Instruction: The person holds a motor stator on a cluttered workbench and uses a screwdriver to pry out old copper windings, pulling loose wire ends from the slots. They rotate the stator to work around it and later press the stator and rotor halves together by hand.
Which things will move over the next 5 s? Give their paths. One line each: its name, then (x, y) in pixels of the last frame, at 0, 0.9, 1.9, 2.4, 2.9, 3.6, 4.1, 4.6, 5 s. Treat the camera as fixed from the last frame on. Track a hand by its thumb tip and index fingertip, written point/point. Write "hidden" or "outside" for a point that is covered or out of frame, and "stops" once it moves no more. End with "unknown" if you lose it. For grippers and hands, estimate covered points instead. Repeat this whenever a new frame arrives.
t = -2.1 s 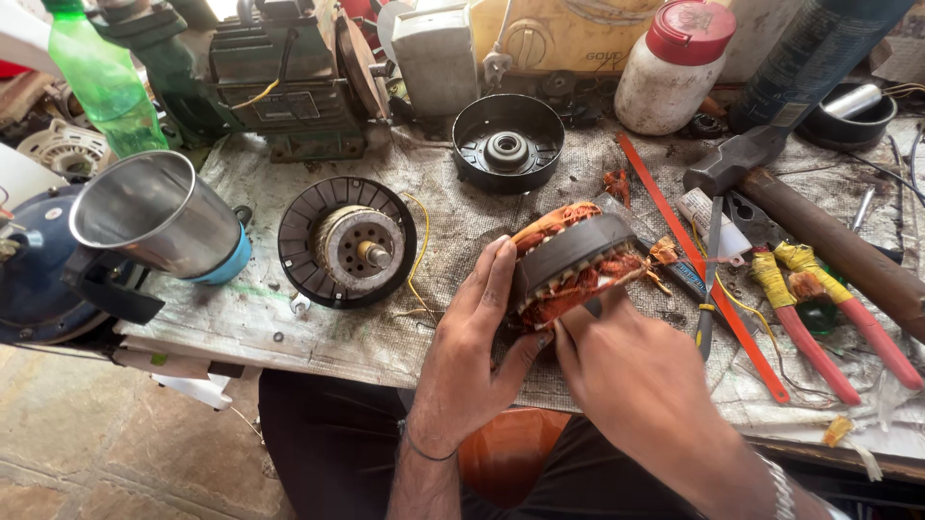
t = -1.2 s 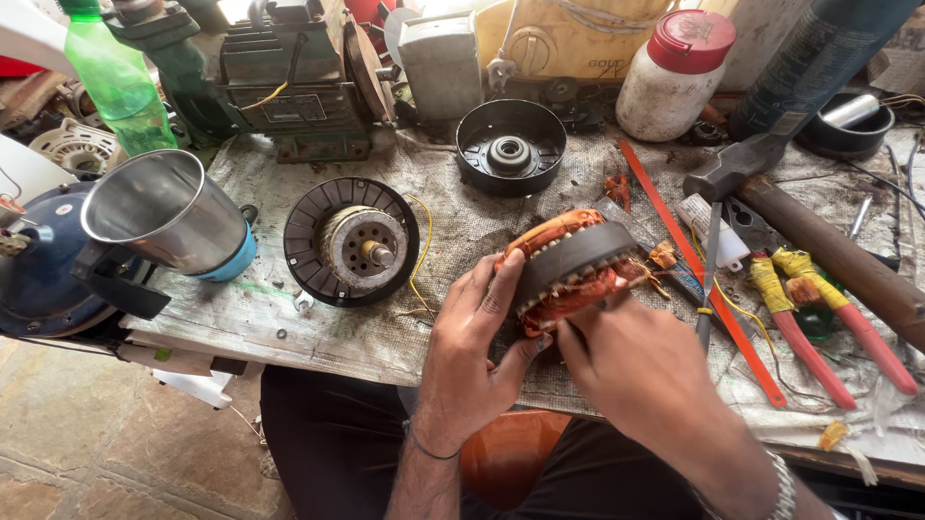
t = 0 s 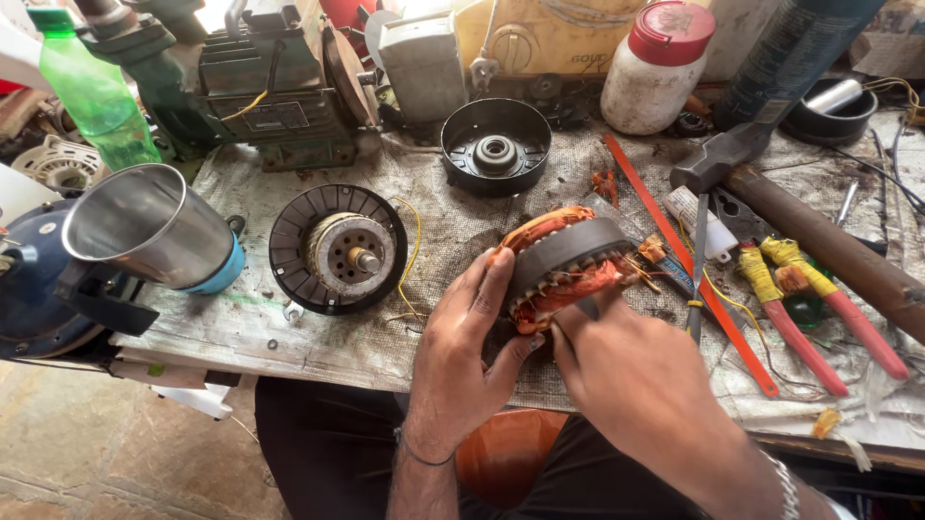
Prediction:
left hand: (534, 339)/(506, 248) (538, 336)/(514, 246) (530, 329)/(507, 239) (530, 334)/(494, 240) (525, 332)/(487, 244) (520, 330)/(490, 240) (518, 328)/(490, 243) (513, 329)/(490, 247) (523, 335)/(498, 252)
right hand: (555, 330)/(572, 326) (565, 328)/(579, 321) (557, 336)/(557, 309) (559, 345)/(553, 312) (554, 345)/(557, 317) (551, 337)/(556, 319) (551, 337)/(565, 325) (547, 336)/(560, 320) (563, 338)/(559, 304)

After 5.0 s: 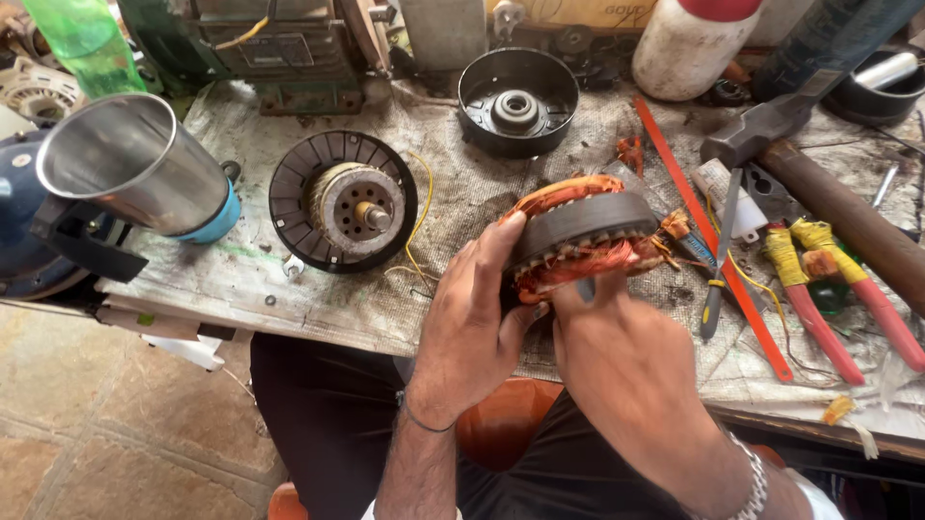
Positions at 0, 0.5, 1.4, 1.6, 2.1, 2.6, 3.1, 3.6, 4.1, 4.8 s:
dark gray sandpaper piece: (585, 289) (601, 288) (593, 283) (590, 279) (589, 298) (607, 311) (604, 313) (620, 324) (618, 310) (587, 296)
left hand: (528, 306)/(511, 218) (536, 308)/(513, 218) (530, 304)/(512, 215) (530, 299)/(508, 212) (541, 303)/(510, 212) (544, 303)/(512, 210) (546, 302)/(514, 209) (549, 304)/(515, 211) (545, 304)/(510, 210) (529, 304)/(508, 209)
right hand: (568, 311)/(566, 277) (568, 317)/(575, 289) (551, 300)/(573, 308) (550, 293)/(573, 300) (596, 306)/(609, 299) (623, 305)/(644, 293) (594, 345)/(619, 285) (650, 321)/(642, 299) (620, 330)/(631, 300) (564, 337)/(574, 292)

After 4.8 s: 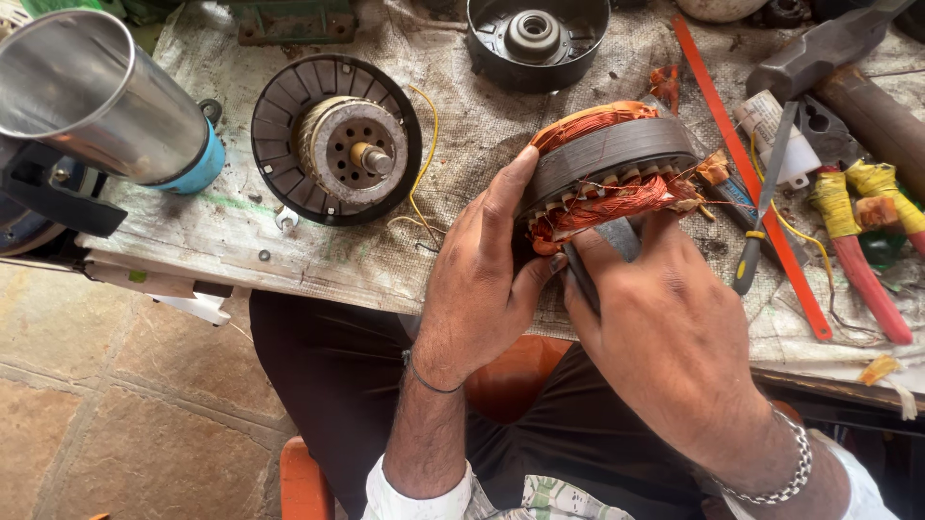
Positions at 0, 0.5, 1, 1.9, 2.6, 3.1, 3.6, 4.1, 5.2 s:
dark gray sandpaper piece: (606, 250) (603, 232) (608, 235) (614, 238) (611, 233) (620, 241) (615, 239) (616, 242) (584, 272)
left hand: (542, 258)/(524, 153) (530, 259)/(497, 150) (551, 257)/(508, 157) (549, 256)/(510, 165) (555, 252)/(513, 158) (560, 251)/(525, 164) stops
right hand: (579, 293)/(591, 246) (568, 261)/(577, 227) (575, 268)/(569, 222) (568, 281)/(571, 256) (602, 272)/(579, 241) (605, 269)/(569, 224) (604, 289)/(572, 234) (606, 296)/(574, 236) (572, 299)/(585, 238)

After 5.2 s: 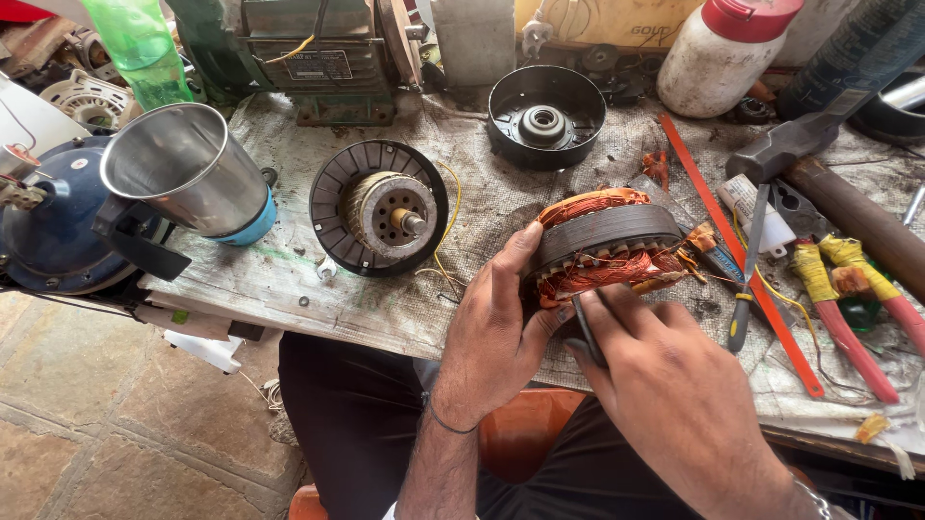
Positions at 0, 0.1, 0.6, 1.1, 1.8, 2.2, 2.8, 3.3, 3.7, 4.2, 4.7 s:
dark gray sandpaper piece: (590, 328) (588, 320) (606, 315) (595, 308) (588, 318) (597, 317) (603, 314) (601, 322) (613, 323) (617, 318) (600, 320)
right hand: (579, 354)/(590, 296) (583, 347)/(590, 299) (601, 370)/(617, 313) (590, 347)/(619, 303) (577, 349)/(600, 307) (580, 338)/(618, 304) (589, 334)/(599, 312) (586, 332)/(612, 302) (597, 344)/(628, 297) (607, 335)/(634, 286) (601, 335)/(613, 320)

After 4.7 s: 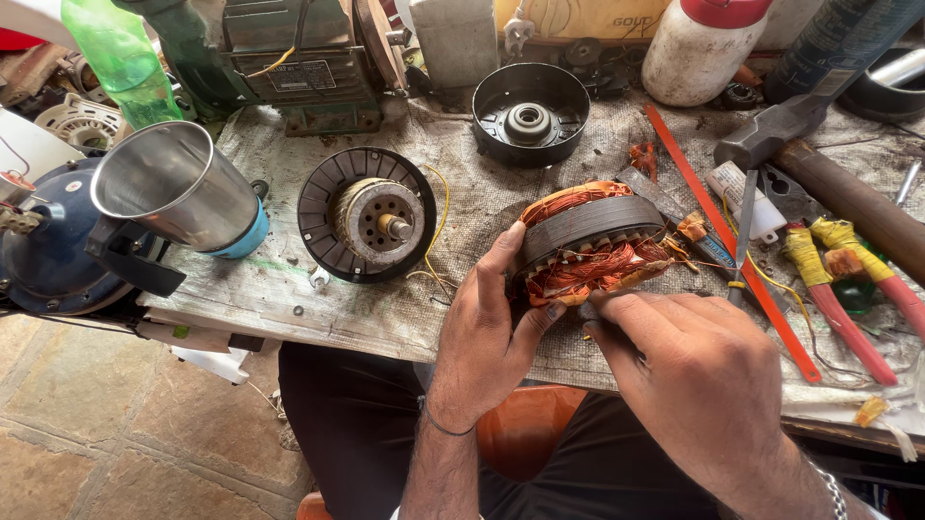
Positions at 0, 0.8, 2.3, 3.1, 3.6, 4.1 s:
dark gray sandpaper piece: (597, 313) (599, 306) (606, 293) (616, 285) (610, 285) (601, 284)
right hand: (598, 329)/(609, 314) (602, 322)/(613, 311) (566, 317)/(576, 289) (573, 310)/(600, 304) (567, 320)/(589, 302) (559, 322)/(572, 291)

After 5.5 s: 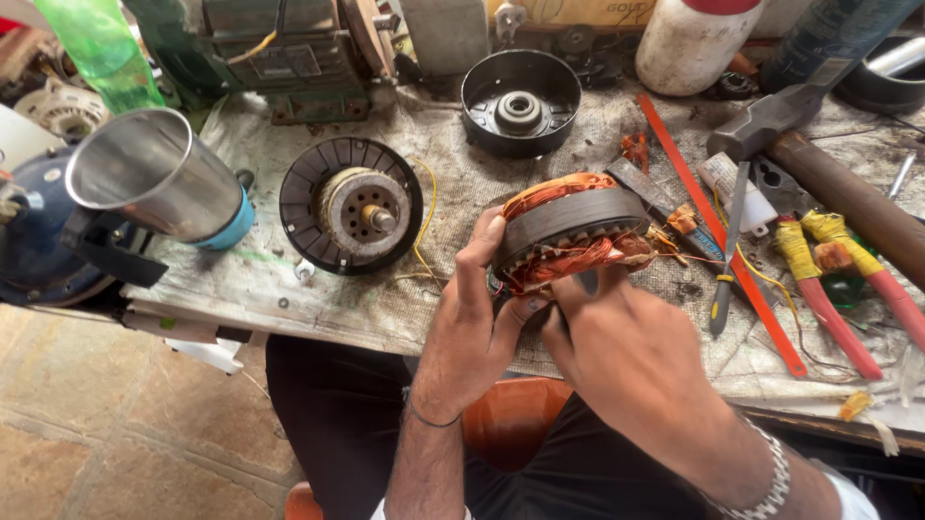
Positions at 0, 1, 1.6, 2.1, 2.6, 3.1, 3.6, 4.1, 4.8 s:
right hand: (552, 316)/(569, 293) (552, 315)/(565, 286) (556, 315)/(564, 268) (548, 317)/(561, 278) (546, 308)/(575, 317) (546, 310)/(582, 314) (548, 314)/(570, 301) (544, 316)/(557, 298) (550, 315)/(558, 301)

